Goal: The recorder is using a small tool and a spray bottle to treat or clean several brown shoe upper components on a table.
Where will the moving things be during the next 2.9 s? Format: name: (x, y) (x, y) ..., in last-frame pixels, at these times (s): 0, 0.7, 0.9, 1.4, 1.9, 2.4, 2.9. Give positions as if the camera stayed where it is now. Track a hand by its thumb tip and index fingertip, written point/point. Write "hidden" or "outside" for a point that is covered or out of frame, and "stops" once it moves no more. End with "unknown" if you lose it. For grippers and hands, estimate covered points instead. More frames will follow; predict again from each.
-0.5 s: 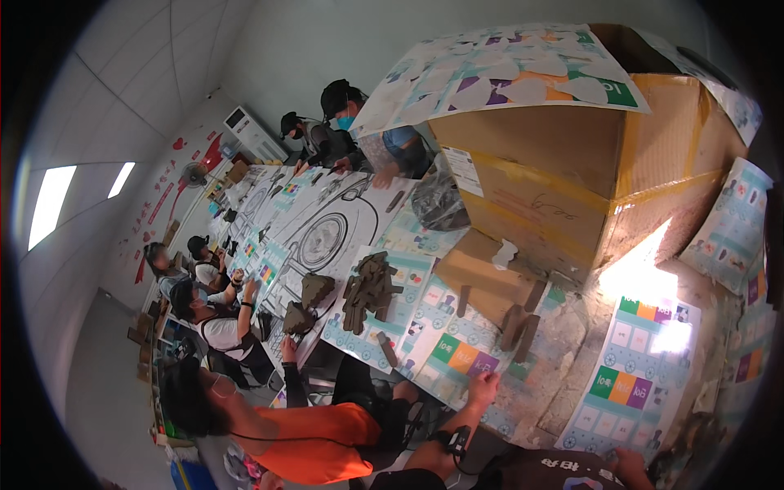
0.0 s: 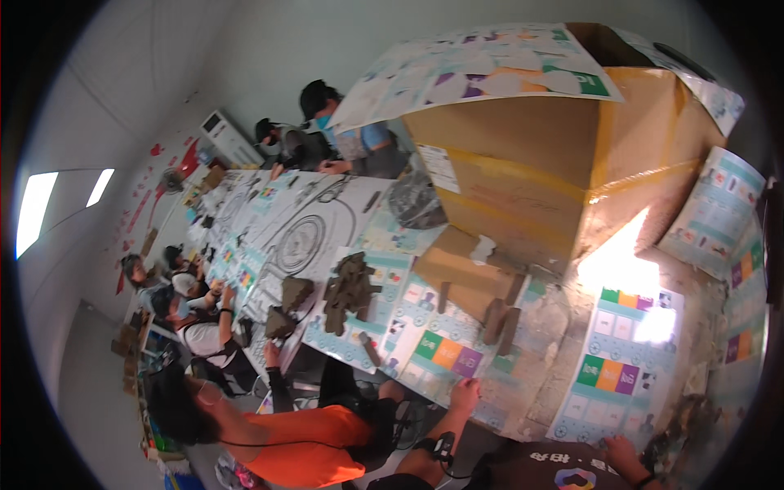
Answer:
colorful printed paper sheet: (235, 269) (235, 269) (235, 269) (235, 269) (235, 269) (235, 269) (220, 327)
left hand: (479, 380)/(478, 386) (279, 330)/(263, 329) (283, 316)/(268, 312) (254, 325)/(260, 325) (270, 320)/(286, 328) (238, 320)/(246, 314) (237, 352)/(250, 354)
right hand: (600, 456)/(608, 446) (606, 448)/(614, 434) (610, 457)/(621, 444) (619, 450)/(633, 439) (648, 450)/(660, 439) (643, 454)/(657, 443) (642, 459)/(665, 444)

